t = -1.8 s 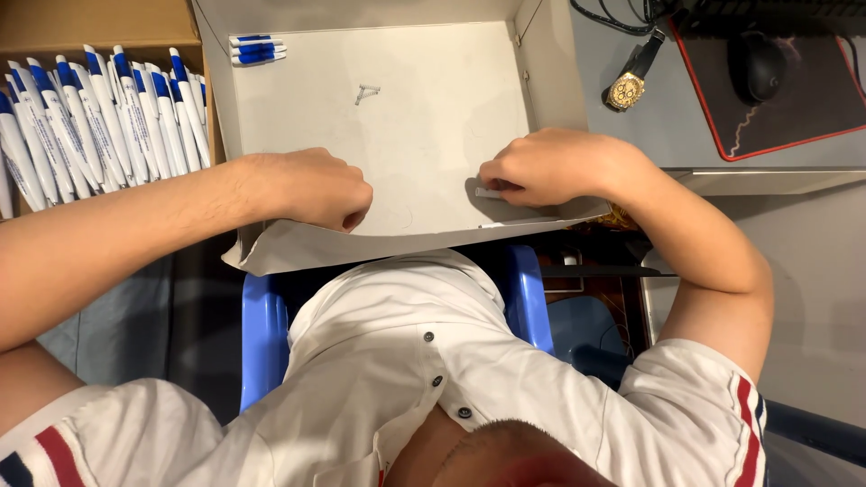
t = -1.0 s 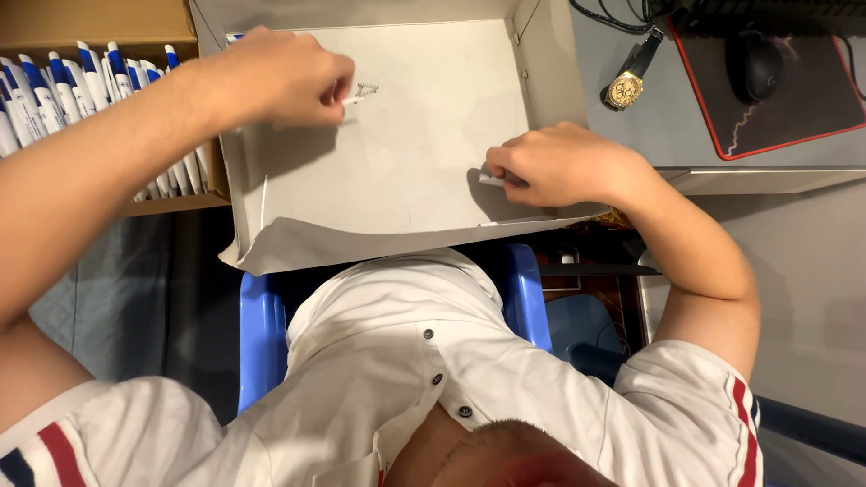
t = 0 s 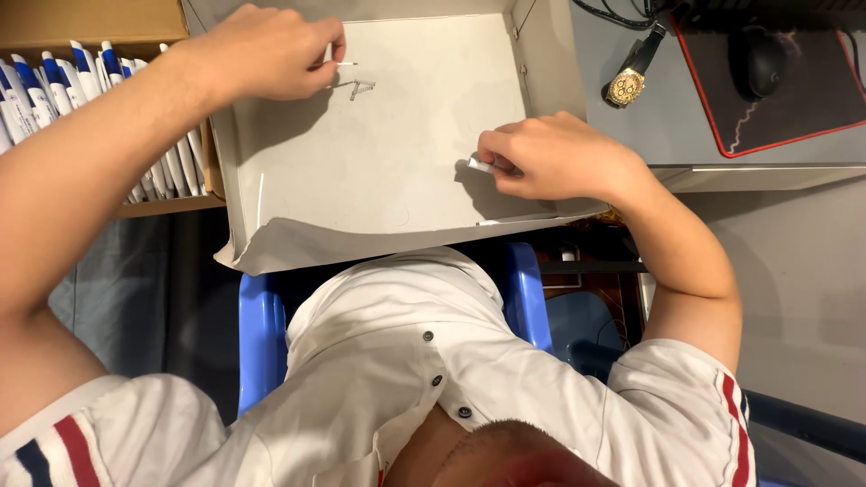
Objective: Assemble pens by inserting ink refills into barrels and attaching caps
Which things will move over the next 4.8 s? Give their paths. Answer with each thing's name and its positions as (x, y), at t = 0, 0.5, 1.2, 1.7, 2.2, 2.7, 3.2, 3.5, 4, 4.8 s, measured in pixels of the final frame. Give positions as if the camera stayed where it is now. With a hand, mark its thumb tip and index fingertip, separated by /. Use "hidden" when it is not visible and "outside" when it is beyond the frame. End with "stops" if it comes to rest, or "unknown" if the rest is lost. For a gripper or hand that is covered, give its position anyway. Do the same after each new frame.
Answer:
white pen barrel: (483, 165) (479, 159) (478, 162) (476, 163) (476, 163) (477, 165) (476, 167) (477, 166) (481, 155) (439, 152)
thin white ink refill: (344, 64) (364, 63) (365, 56) (366, 22) (374, 25) (369, 104) (349, 57) (353, 21) (347, 41) (432, 205)
tangled metal springs: (361, 88) (364, 85) (367, 80) (362, 62) (363, 94) (365, 131) (345, 79) hidden hidden (315, 86)
left hand: (325, 62)/(326, 62) (360, 98)/(336, 84) (346, 67)/(329, 72) (350, 52)/(341, 50) (356, 41)/(341, 48) (351, 132)/(333, 129) (332, 77)/(323, 79) (339, 50)/(334, 49) (331, 65)/(323, 62) (403, 180)/(386, 190)
right hand: (508, 171)/(504, 168) (503, 170)/(498, 159) (502, 173)/(496, 165) (503, 172)/(496, 165) (502, 172)/(495, 165) (503, 173)/(495, 166) (502, 175)/(495, 167) (499, 172)/(493, 166) (503, 161)/(492, 151) (444, 190)/(444, 183)

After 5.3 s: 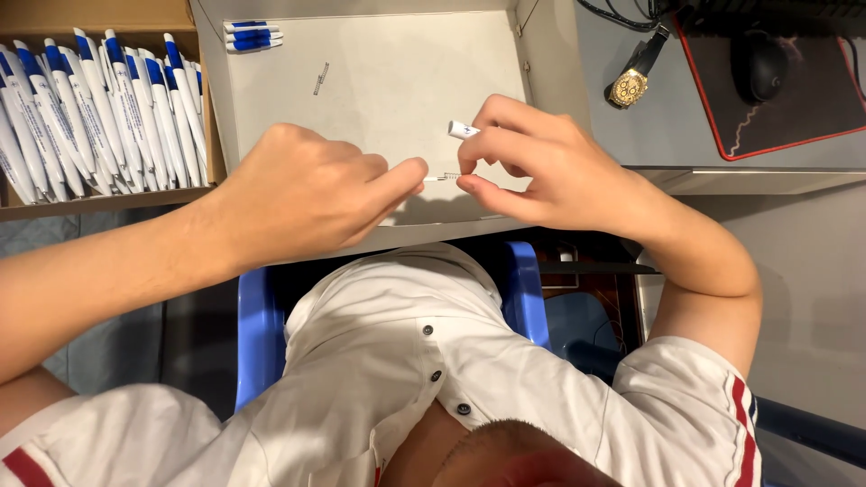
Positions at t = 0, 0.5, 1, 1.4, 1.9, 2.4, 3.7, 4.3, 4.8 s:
white pen barrel: (465, 131) (479, 120) (469, 132) (458, 140) (462, 161) (448, 176) (419, 178) (399, 183) (403, 187)
thin white ink refill: (432, 179) (425, 176) (434, 181) (442, 189) (408, 170) (413, 175) hidden hidden hidden
small metal spring: (453, 176) (463, 170) (455, 179) (452, 187) (409, 170) (415, 175) hidden hidden hidden
left hand: (394, 177)/(383, 181) (404, 172)/(362, 179) (416, 176)/(372, 184) (429, 182)/(396, 185) (377, 165)/(349, 179) (403, 169)/(360, 180) (371, 137)/(379, 161) (354, 137)/(382, 161) (368, 148)/(383, 170)
right hand: (466, 179)/(466, 169) (461, 173)/(477, 161) (453, 182)/(465, 173) (446, 185)/(457, 174) (469, 164)/(442, 150) (455, 183)/(429, 165) (528, 14)/(555, 30) (545, 47)/(536, 56) (542, 50)/(535, 61)

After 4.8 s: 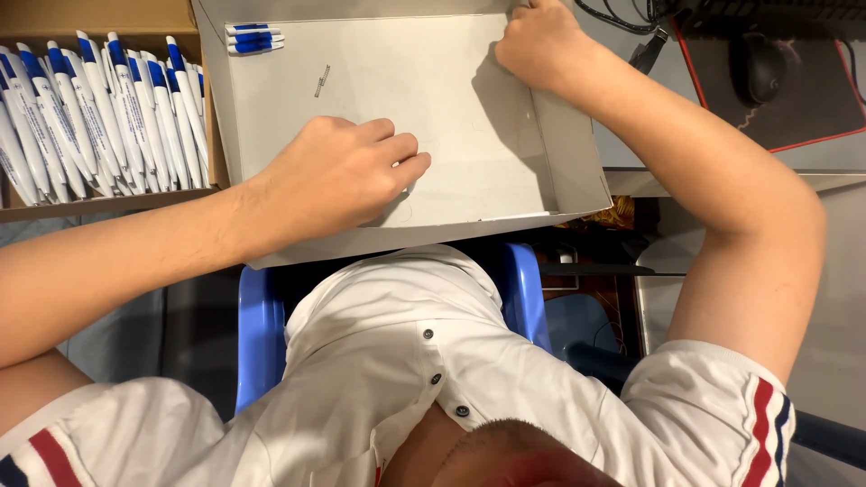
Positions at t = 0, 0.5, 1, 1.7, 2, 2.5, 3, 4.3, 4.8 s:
white pen barrel: (405, 189) (406, 188) (408, 187) (407, 164) hidden hidden hidden (413, 171) (413, 175)
left hand: (370, 151)/(385, 173) (373, 150)/(381, 177) (389, 154)/(385, 173) (413, 168)/(392, 164) (415, 172)/(403, 178) (413, 172)/(405, 178) (410, 168)/(402, 177) (261, 22)/(270, 33) unknown
right hand: (541, 53)/(535, 64) (527, 57)/(529, 63) (480, 89)/(493, 81) (432, 158)/(429, 147) (433, 163)/(429, 162) (427, 167)/(427, 167) (426, 161)/(425, 166) (421, 165)/(416, 153) (417, 161)/(426, 163)

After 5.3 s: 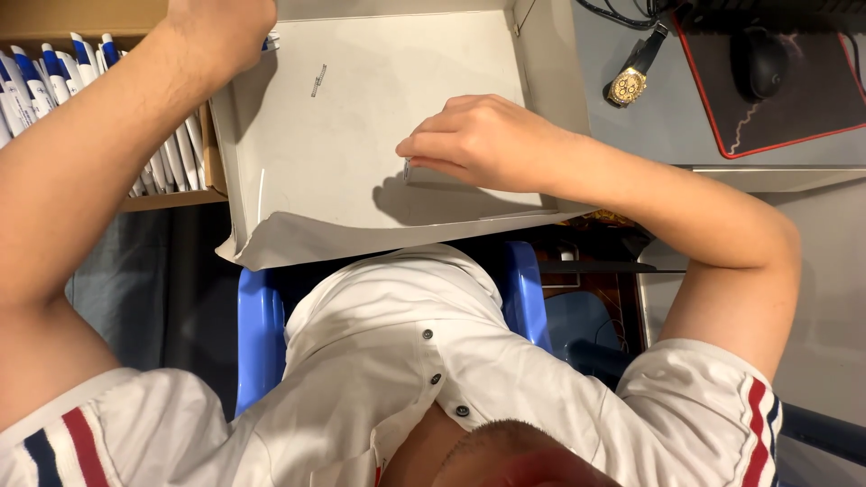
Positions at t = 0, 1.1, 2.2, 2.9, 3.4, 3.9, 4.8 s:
white pen barrel: (407, 169) hidden (449, 138) (442, 150) (445, 156) (437, 158) (459, 162)
blue and white pen cap: (268, 47) (295, 32) (392, 136) (402, 149) (409, 157) (411, 162) (376, 166)
left hand: (225, 27)/(227, 47) (268, 31)/(262, 23) (376, 137)/(382, 127) (388, 155)/(394, 139) (396, 165)/(395, 150) (396, 169)/(396, 159) (406, 167)/(406, 165)
right hand: (414, 160)/(411, 153) (421, 141)/(388, 131) (430, 142)/(414, 123) (426, 150)/(418, 138) (422, 164)/(427, 147) (421, 171)/(428, 145) (421, 179)/(443, 142)

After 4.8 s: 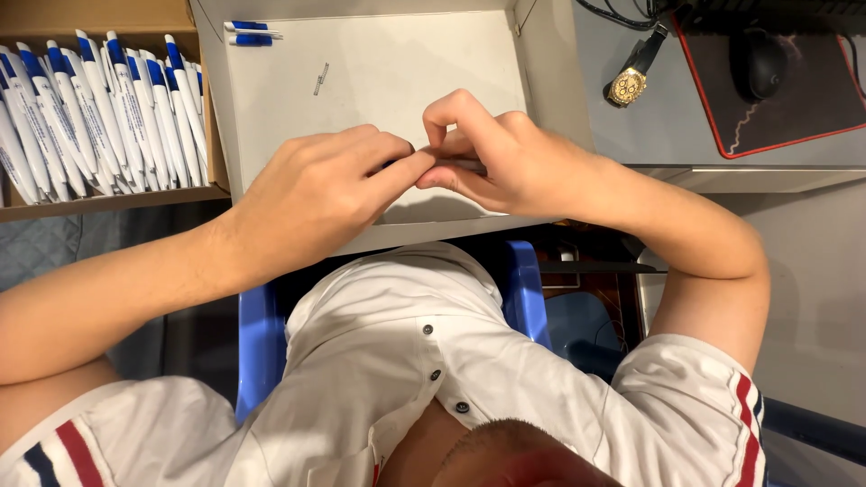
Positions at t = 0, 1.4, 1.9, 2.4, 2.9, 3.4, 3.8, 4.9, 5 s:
white pen barrel: (463, 164) (441, 167) (450, 171) (450, 171) (452, 179) (442, 160) (448, 165) stops
blue and white pen cap: (384, 166) (343, 179) (354, 185) (360, 185) (366, 189) (355, 181) stops
left hand: (411, 169)/(411, 166) (373, 178)/(365, 162) (384, 183)/(372, 177) (391, 183)/(379, 178) (393, 188)/(388, 178) (375, 174)/(379, 176) (374, 181)/(383, 183) (389, 185)/(386, 171) (389, 187)/(386, 170)
right hand: (425, 180)/(448, 144) (509, 152)/(500, 150) (518, 151)/(504, 162) (524, 147)/(522, 189) (529, 149)/(527, 214) (504, 155)/(504, 139) (508, 147)/(502, 147) (510, 148)/(499, 165) (511, 148)/(501, 175)

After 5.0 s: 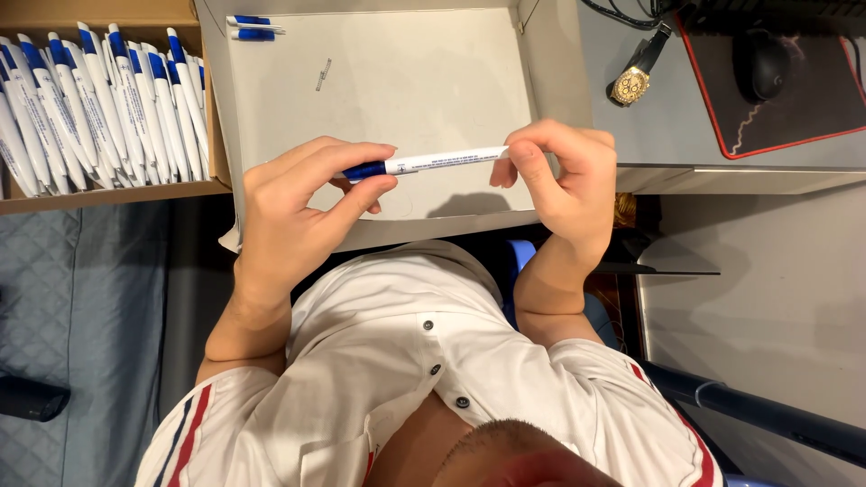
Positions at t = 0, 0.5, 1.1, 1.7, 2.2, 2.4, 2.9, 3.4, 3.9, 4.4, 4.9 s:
white pen barrel: (449, 158) (453, 165) (457, 167) (464, 153) (462, 152) (462, 151) (469, 151) (469, 157) (467, 163) (463, 167) (462, 169)
right hand: (517, 136)/(506, 165) (526, 141)/(518, 198) (528, 141)/(524, 189) (518, 136)/(512, 136) (520, 136)/(525, 132) (518, 137)/(523, 133) (512, 141)/(516, 135) (516, 145)/(515, 148) (523, 146)/(512, 163) (530, 150)/(518, 189) (532, 153)/(530, 202)

